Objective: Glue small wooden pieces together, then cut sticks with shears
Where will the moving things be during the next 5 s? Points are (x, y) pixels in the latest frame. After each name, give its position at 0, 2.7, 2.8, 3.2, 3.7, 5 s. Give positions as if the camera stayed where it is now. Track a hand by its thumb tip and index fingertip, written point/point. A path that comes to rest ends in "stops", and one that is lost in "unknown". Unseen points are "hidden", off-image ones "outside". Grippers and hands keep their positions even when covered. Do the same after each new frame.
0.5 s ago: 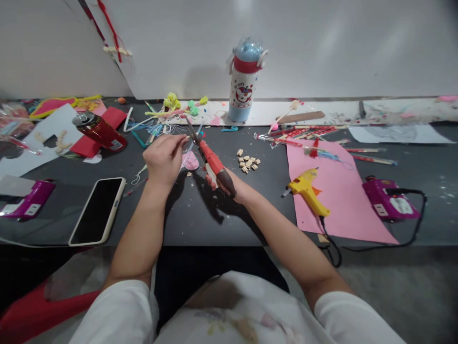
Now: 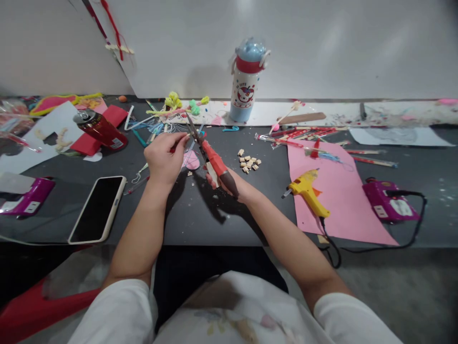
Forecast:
thin wooden stick: (188, 136) hidden (197, 132) (191, 134) stops
left hand: (187, 137)/(189, 137) (218, 156)/(217, 162) (213, 150)/(215, 155) (192, 140)/(189, 129) (186, 138)/(189, 138) (189, 133)/(186, 136)

